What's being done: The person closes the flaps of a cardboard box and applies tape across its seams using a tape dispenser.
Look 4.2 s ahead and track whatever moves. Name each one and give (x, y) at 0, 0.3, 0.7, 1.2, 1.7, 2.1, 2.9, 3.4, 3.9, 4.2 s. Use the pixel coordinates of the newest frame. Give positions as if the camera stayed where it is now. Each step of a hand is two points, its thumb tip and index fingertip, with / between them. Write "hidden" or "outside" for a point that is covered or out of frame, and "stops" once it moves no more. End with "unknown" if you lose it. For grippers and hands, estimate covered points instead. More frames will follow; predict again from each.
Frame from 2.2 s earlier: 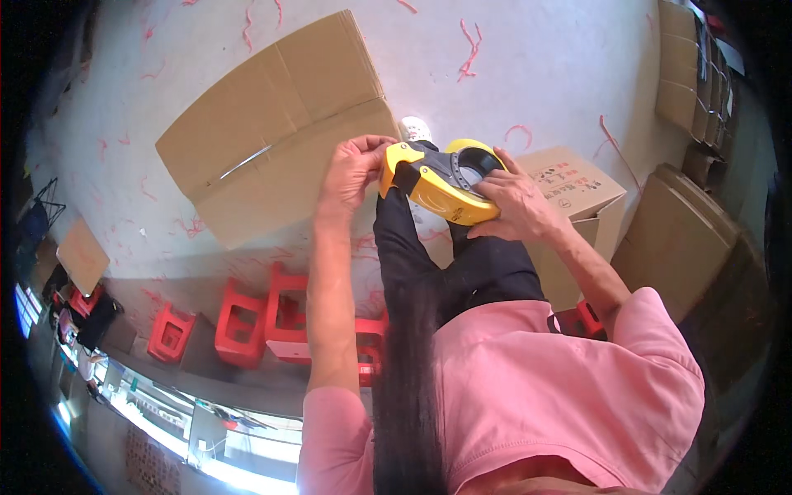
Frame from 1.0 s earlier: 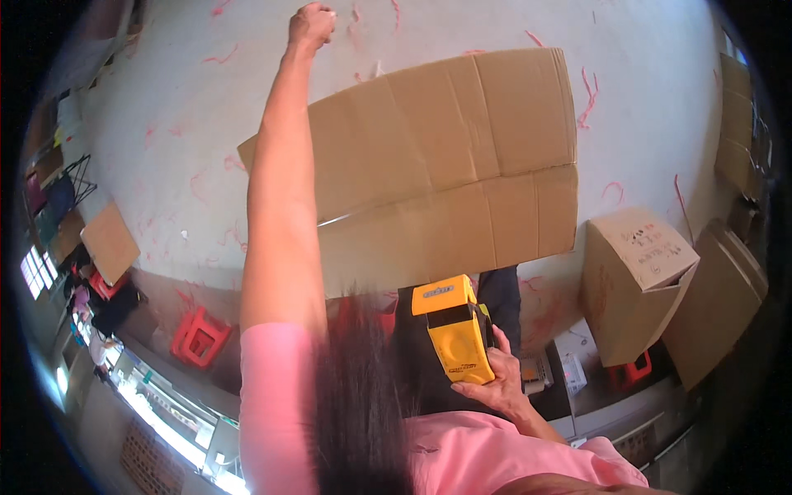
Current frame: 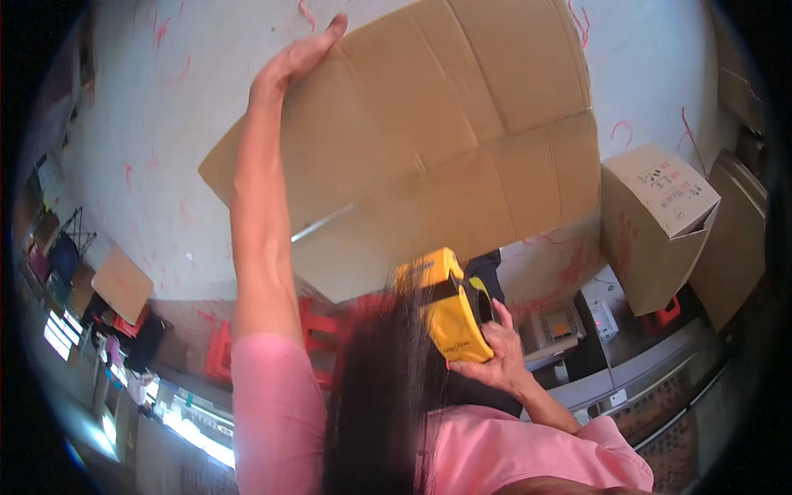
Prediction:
yellow tape dispenser: (448, 307) (452, 298) (477, 320) (482, 288) (440, 235) (516, 321) (359, 372) (251, 314) (268, 374) (274, 373)
left hand: (340, 21)/(330, 37) (322, 19)/(314, 23) (329, 54)/(313, 35) (467, 232)/(462, 192) (447, 241)/(485, 220) (469, 283)/(478, 259) (319, 329)/(333, 333) (223, 202)/(231, 204) (222, 106)/(229, 110) (233, 112)/(241, 116)
right hand: (453, 366)/(466, 343) (461, 354)/(467, 327) (482, 358)/(482, 339) (489, 315)/(488, 300) (432, 240)/(440, 237) (508, 345)/(508, 333) (377, 414)/(390, 396) (251, 376)/(267, 350) (248, 426)/(270, 414) (252, 424)/(275, 414)

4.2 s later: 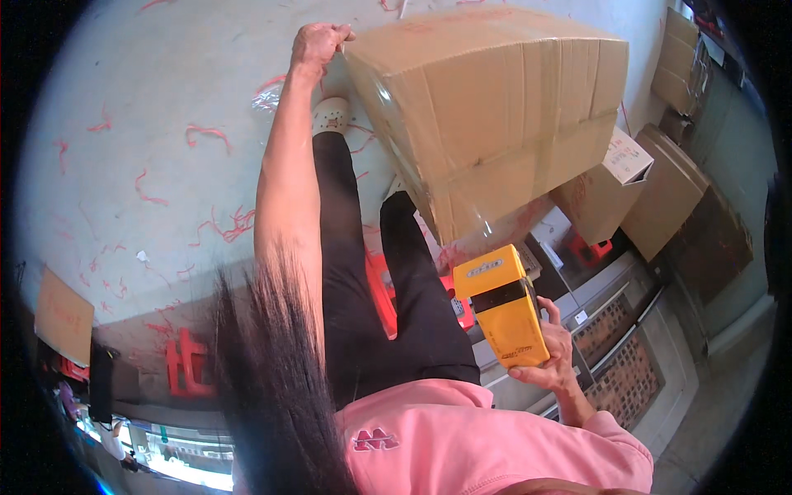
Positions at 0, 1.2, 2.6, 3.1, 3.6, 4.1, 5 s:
yellow tape dispenser: (504, 308) (470, 275) (426, 284) (408, 229) (419, 246) (606, 93) (564, 20)
left hand: (348, 29)/(351, 38) (339, 51)/(315, 28) (302, 15)/(287, 12) (350, 21)/outside (313, 37)/(337, 38) (299, 106)/(284, 96) (398, 125)/(381, 100)
right hand: (509, 372)/(517, 348) (481, 329)/(484, 304) (432, 309)/(433, 297) (409, 255)/(403, 250) (417, 243)/(412, 243) (574, 113)/(587, 113) (533, 49)/(563, 37)

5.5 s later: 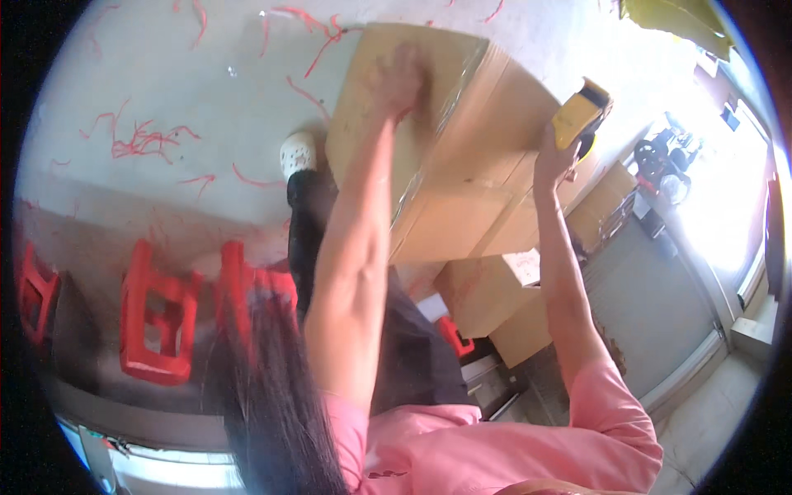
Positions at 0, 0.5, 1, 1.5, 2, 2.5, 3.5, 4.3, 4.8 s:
yellow tape dispenser: (580, 118) (595, 122) (580, 114) (576, 111) (581, 114) (588, 110) (544, 196) (539, 329) (575, 260)
left hand: (429, 56)/(417, 36) (299, 178)/(294, 166) (354, 160)/(341, 153) (293, 217)/(304, 197) (352, 222)/(358, 213) (367, 204)/(332, 181) (361, 276)/(331, 252) (549, 309)/(541, 308) (581, 210)/(577, 214)
right hand: (546, 124)/(563, 135) (565, 130)/(580, 137) (550, 122)/(567, 129) (544, 122)/(563, 129) (548, 121)/(566, 130) (553, 119)/(574, 132) (536, 235)/(540, 219) (533, 353)/(532, 339) (576, 293)/(568, 283)

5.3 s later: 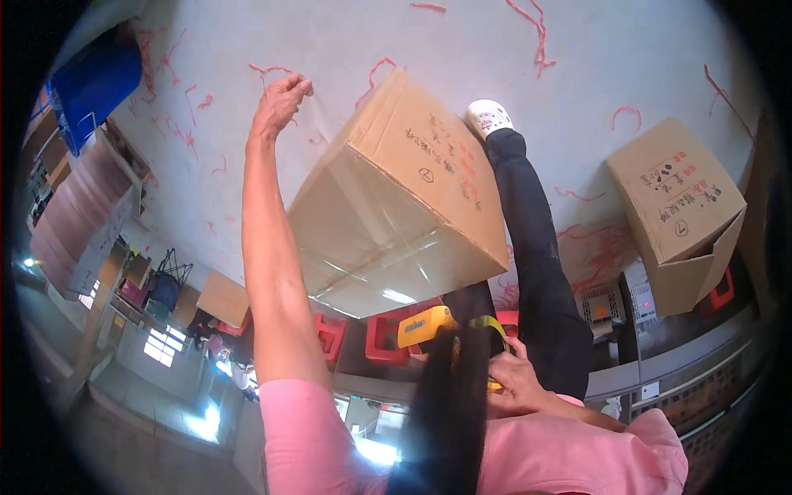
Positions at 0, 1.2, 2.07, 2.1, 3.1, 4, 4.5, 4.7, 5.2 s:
yellow tape dispenser: (455, 340) (438, 324) (441, 310) (442, 309) (515, 300) (538, 294) (517, 232) (516, 224) (519, 188)
left hand: (307, 81)/(308, 93) (372, 95)/(374, 102) (370, 99)/(370, 99) (372, 100)/(372, 99) (350, 100)/(345, 85) (315, 88)/(307, 69) (329, 91)/(315, 79) (326, 84)/(319, 75) (378, 146)/(359, 114)
right hand: (472, 397)/(478, 373) (465, 386)/(471, 361) (481, 369)/(486, 345) (481, 369)/(486, 345) (526, 336)/(535, 323) (547, 316)/(553, 309) (502, 247)/(514, 249) (510, 237)/(518, 241) (491, 212)/(509, 200)

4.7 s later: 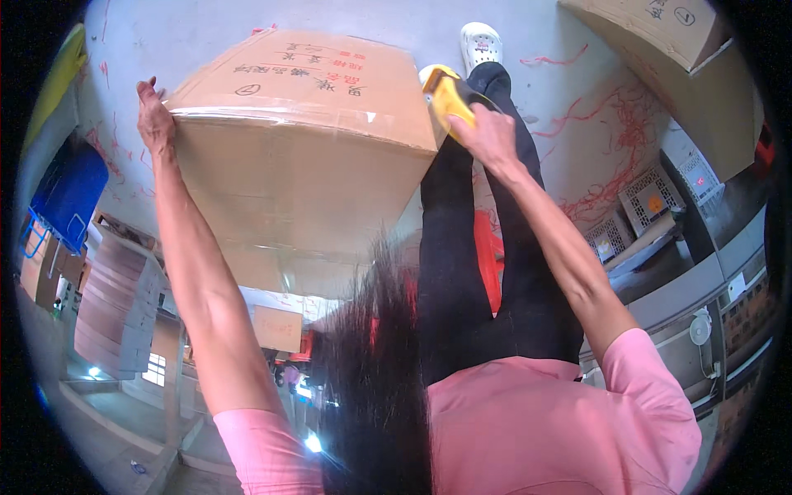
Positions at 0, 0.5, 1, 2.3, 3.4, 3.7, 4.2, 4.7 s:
yellow tape dispenser: (453, 101) (409, 47) (482, 36) (365, 49) outside (524, 8) (496, 26) (418, 123)
left hand: (144, 85)/(155, 83) (200, 101)/(171, 87) (367, 139)/(327, 101) (255, 93)/(236, 75) (290, 58)/(273, 55) (457, 156)/(453, 120) (333, 69)/(316, 43) (264, 76)/(260, 68)
right hand: (452, 120)/(472, 123) (389, 95)/(407, 70) (461, 74)/(480, 49) (361, 95)/(372, 61) outside (530, 35)/(541, 30) (542, 83)/(544, 52) (497, 235)/(508, 140)

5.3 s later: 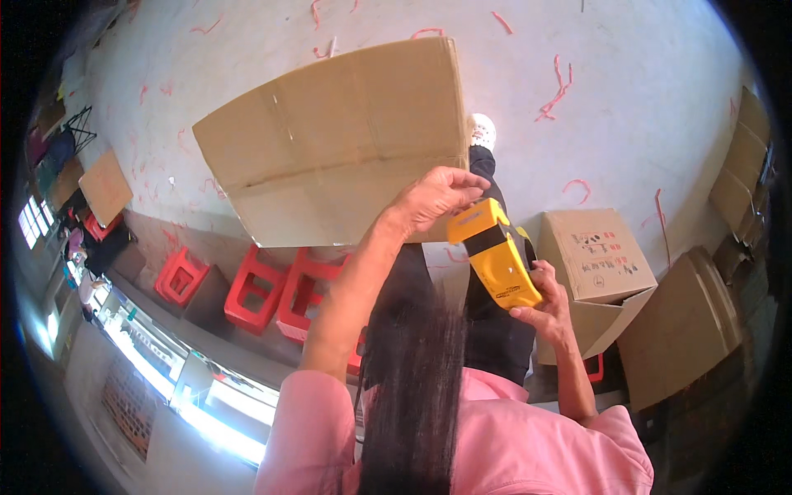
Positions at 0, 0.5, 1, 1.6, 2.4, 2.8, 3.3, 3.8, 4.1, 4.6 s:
yellow tape dispenser: (495, 254) (495, 230) (447, 325) (444, 308) (467, 279) (470, 300) (472, 199) (472, 248) (478, 283) (393, 340)
left hand: (481, 196)/(487, 191) (481, 166)/(481, 167) outside outside outside outside outside (486, 211)/(476, 200) (490, 225)/(502, 204) (384, 308)/(386, 313)
right hand: (510, 315)/(523, 285) (504, 296)/(519, 267) (446, 376)/(459, 355) (438, 361)/(461, 340) (471, 318)/(484, 308) (473, 327)/(478, 322) (455, 213)/(462, 218) (473, 250)/(476, 258) (475, 291)/(478, 293) (398, 364)/(409, 353)

